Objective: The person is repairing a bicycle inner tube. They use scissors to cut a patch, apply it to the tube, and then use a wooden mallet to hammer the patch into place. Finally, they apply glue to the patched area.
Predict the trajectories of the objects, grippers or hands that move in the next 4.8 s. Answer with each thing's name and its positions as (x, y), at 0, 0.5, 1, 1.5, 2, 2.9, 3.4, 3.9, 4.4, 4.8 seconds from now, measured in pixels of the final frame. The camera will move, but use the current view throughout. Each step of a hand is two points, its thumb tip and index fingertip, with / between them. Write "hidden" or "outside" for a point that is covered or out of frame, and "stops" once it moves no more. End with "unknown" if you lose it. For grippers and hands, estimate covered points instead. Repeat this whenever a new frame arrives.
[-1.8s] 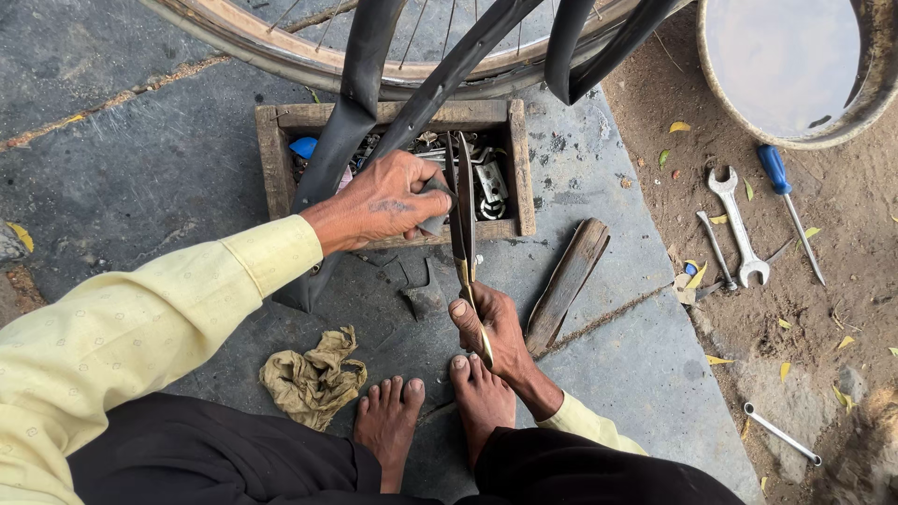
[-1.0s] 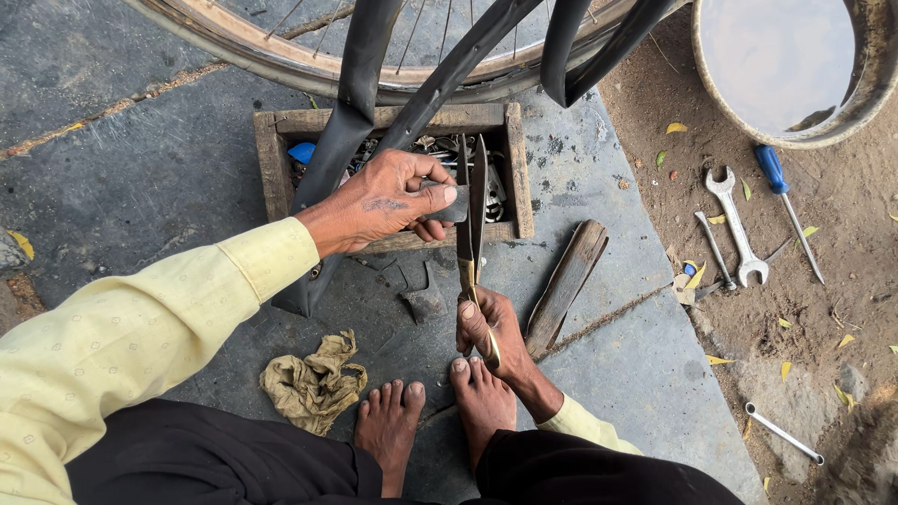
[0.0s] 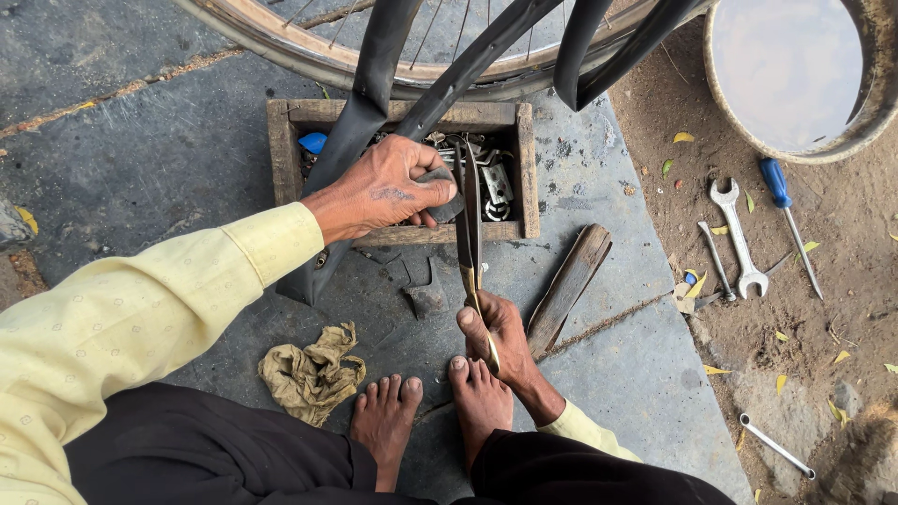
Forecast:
brass-handled scissors: (470, 260) (473, 259) (470, 253) (471, 255) (471, 259) (507, 204) (493, 198) stops
small grey rubber patch: (443, 196) (451, 188) (455, 195) (454, 197) (449, 196) (433, 213) (454, 233) (696, 225) (513, 186) (414, 236)
black bicycle inner tube: (365, 108) (365, 108) (365, 108) (365, 108) (365, 108) (365, 108) (365, 108) (365, 108) (365, 120) (367, 142)
left hand: (451, 191)/(446, 194) (449, 183)/(454, 176) (460, 193)/(464, 197) (458, 194)/(460, 201) (451, 191)/(451, 199) (446, 171)/(445, 212) (458, 215)/(435, 236) (196, 176)/(220, 120) (333, 273)/(316, 219) (369, 296)/(359, 234)
right hand: (461, 314)/(472, 329) (471, 312)/(467, 327) (457, 304)/(459, 317) (456, 302)/(461, 322) (454, 306)/(466, 327) (488, 259)/(514, 256) (473, 226)/(473, 240) (680, 220)/(668, 220) (544, 185)/(535, 190) (433, 236)/(430, 221)

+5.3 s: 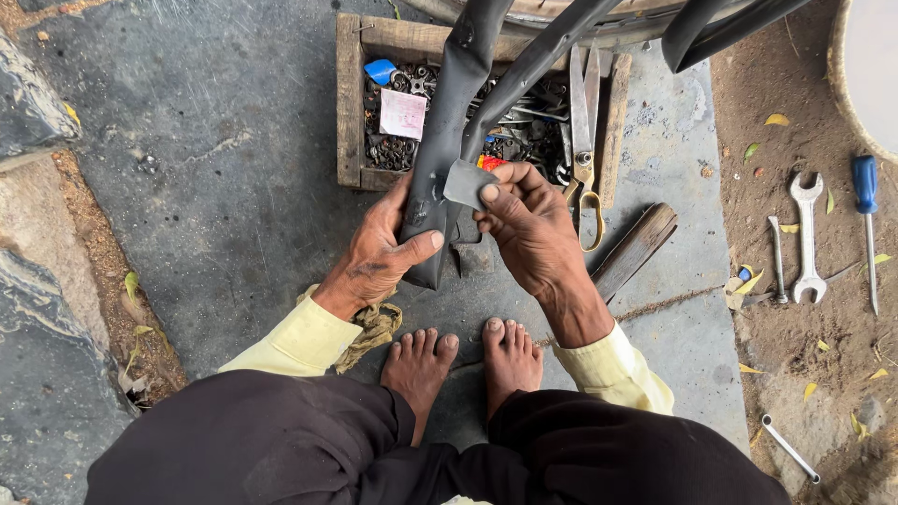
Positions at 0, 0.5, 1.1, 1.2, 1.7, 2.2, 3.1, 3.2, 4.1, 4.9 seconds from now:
small grey rubber patch: (470, 184) (447, 181) (439, 178) (439, 178) (436, 179) (433, 179) (433, 182) (434, 182) (432, 191) (428, 196)
left hand: (442, 240)/(436, 165) (445, 240)/(414, 141) (434, 235)/(416, 173) (433, 234)/(415, 172) (434, 234)/(414, 171) (433, 235)/(412, 170) (435, 234)/(412, 172) (432, 229)/(412, 173) (419, 205)/(409, 184) (404, 201)/(404, 184)
right hand: (492, 190)/(494, 177) (466, 183)/(478, 167) (451, 182)/(468, 165) (449, 185)/(466, 168) (446, 188)/(464, 185) (442, 189)/(460, 197) (442, 195)/(467, 195) (443, 194)/(468, 195) (439, 203)/(467, 200) (477, 194)/(493, 181)

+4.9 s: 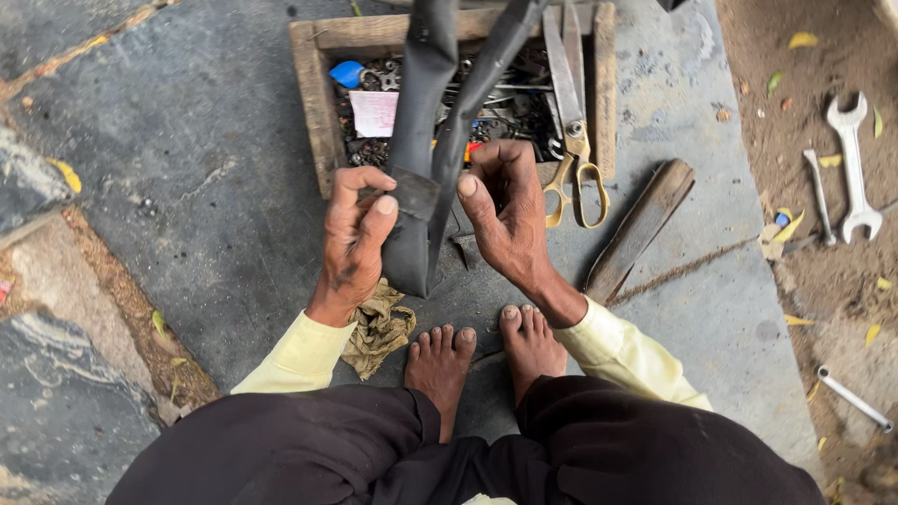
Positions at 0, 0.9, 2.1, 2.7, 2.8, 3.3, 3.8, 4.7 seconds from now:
small grey rubber patch: (413, 194) (407, 179) (407, 162) (423, 175) (423, 176) (432, 170) (439, 173) (433, 188)
black bicycle inner tube: (428, 63) (418, 52) (440, 63) (443, 65) (443, 66) (459, 58) (468, 53) (461, 23)
left hand: (388, 203)/(386, 186) (410, 226)/(373, 166) (400, 214)/(373, 140) (427, 225)/(395, 162) (426, 224)/(400, 161) (440, 220)/(417, 158) (445, 209)/(421, 147) (449, 205)/(429, 127)
right hand: (460, 185)/(477, 166) (464, 186)/(432, 175) (469, 169)/(428, 170) (447, 188)/(457, 173) (442, 189)/(455, 174) (443, 190)/(462, 167) (449, 193)/(454, 161) (451, 181)/(460, 153)

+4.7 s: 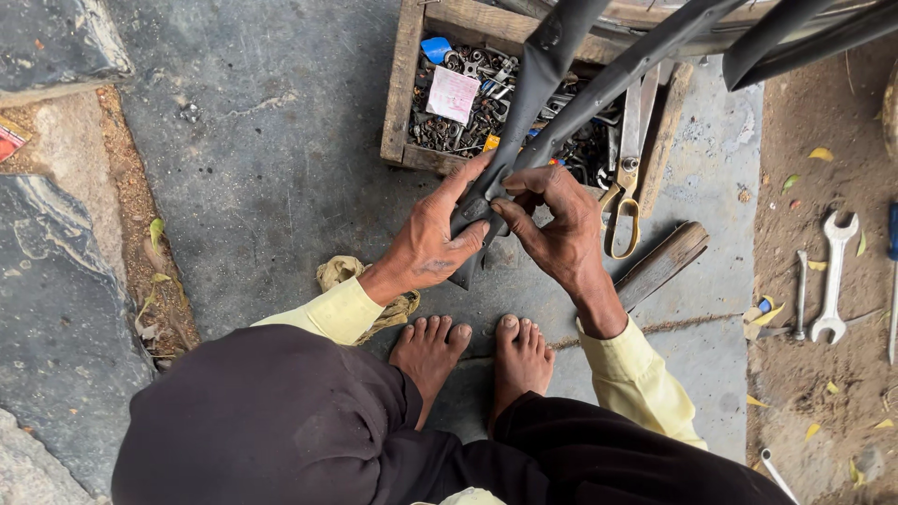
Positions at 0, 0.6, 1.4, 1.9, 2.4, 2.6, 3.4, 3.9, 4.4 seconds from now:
small grey rubber patch: (477, 208) (495, 187) (756, 208) (794, 279) (666, 231) (659, 211) (732, 194) (759, 214) (714, 229)
black bicycle inner tube: (542, 70) (544, 68) (641, 66) stops
long wooden block: (659, 268) (659, 268) (659, 268) (659, 268) (656, 280) (688, 278) (742, 349) (670, 358) (659, 352)
left hand: (486, 227)/(490, 152) (485, 226)/(491, 147) (418, 106)/(463, 44) (894, 304)/(761, 293) (677, 231)/(653, 245) (665, 221)/(651, 224) (714, 246)/(684, 241) (749, 262)/(731, 246) (708, 266)/(717, 243)
right hand: (495, 206)/(512, 182) (492, 204)/(503, 175) (776, 232)/(793, 215) (747, 286)/(796, 300) (675, 247)/(714, 272) (712, 248)/(764, 245) (861, 321)/(897, 285) (781, 294)/(861, 230) (771, 293)/(847, 222)

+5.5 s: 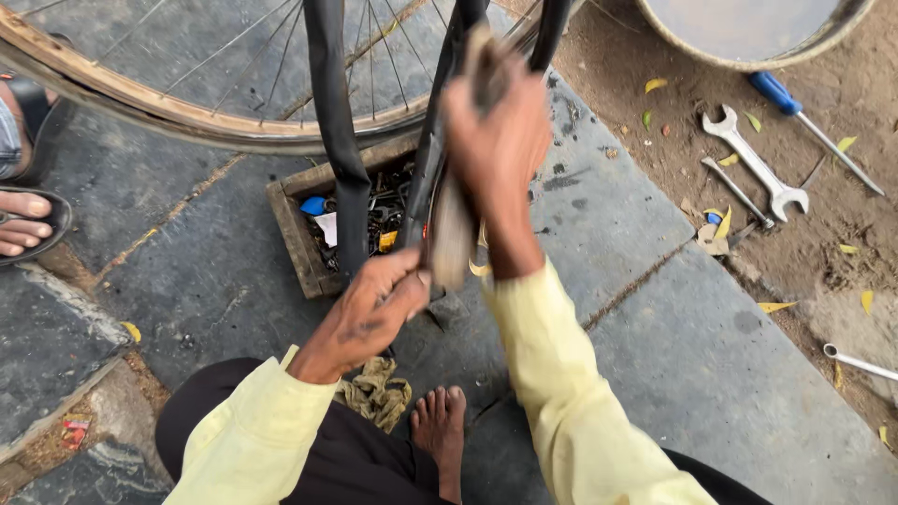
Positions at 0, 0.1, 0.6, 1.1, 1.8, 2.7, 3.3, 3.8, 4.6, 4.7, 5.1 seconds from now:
small grey rubber patch: (422, 244) (421, 244) (427, 246) (421, 239) hidden (414, 217) hidden hidden hidden (413, 231) (418, 244)
long wooden block: (466, 161) (511, 126) (518, 126) (524, 152) (466, 332) (488, 290) (444, 294) (450, 243) (494, 155) (534, 152) (482, 153)
left hand: (420, 273)/(440, 243) (409, 260)/(424, 215) (419, 261)/(435, 215) (419, 251)/(436, 208) (423, 264)/(437, 258) (405, 244)/(418, 257) (398, 275)/(423, 247) (435, 299)/(432, 275) (427, 273)/(437, 289) (418, 259)/(433, 251) (417, 260)/(431, 272)
right hand: (468, 91)/(502, 63) (514, 60)/(541, 49) (522, 41)/(557, 34) (544, 67)/(574, 45) (443, 276)/(459, 216) (479, 232)/(482, 181) (426, 244)/(432, 172) (439, 251)/(450, 171) (516, 81)/(535, 64) (558, 67)/(599, 61) (500, 87)/(511, 76)

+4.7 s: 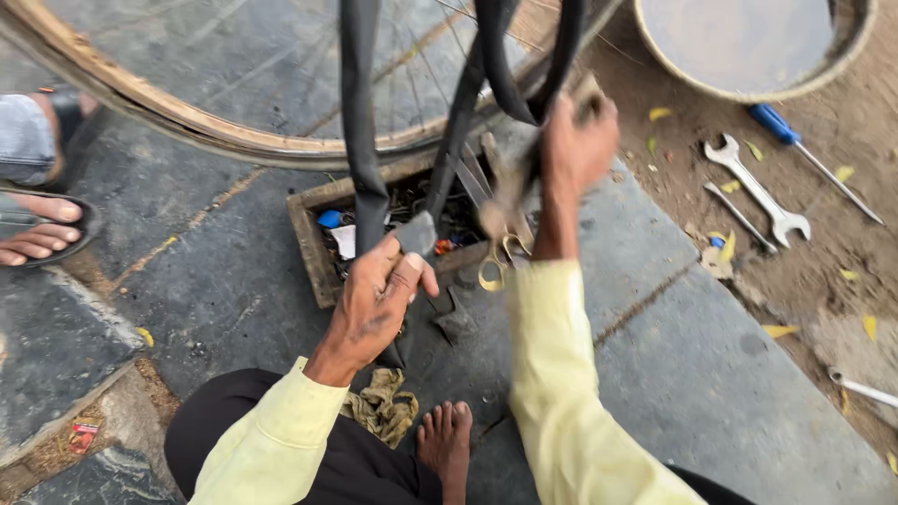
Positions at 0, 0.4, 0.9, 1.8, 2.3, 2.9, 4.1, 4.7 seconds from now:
small grey rubber patch: (415, 236) (421, 248) (417, 245) hidden hidden hidden (427, 257) (405, 234)
long wooden block: (536, 157) (483, 158) (484, 147) (461, 258) (467, 270) (476, 179) (564, 174) (519, 162)
left hand: (421, 263)/(435, 256) (420, 264)/(433, 276) (417, 263)/(438, 229) (430, 272)/(458, 254) (428, 269)/(451, 255) (427, 275)/(451, 250) (419, 274)/(440, 256) (400, 253)/(412, 238)
right hand: (560, 72)/(600, 67) (502, 92)/(512, 81) (502, 78)/(525, 51) (442, 207)/(462, 151) (451, 231)/(465, 178) (484, 117)/(508, 80) (569, 110)/(599, 75) (544, 89)/(567, 77)

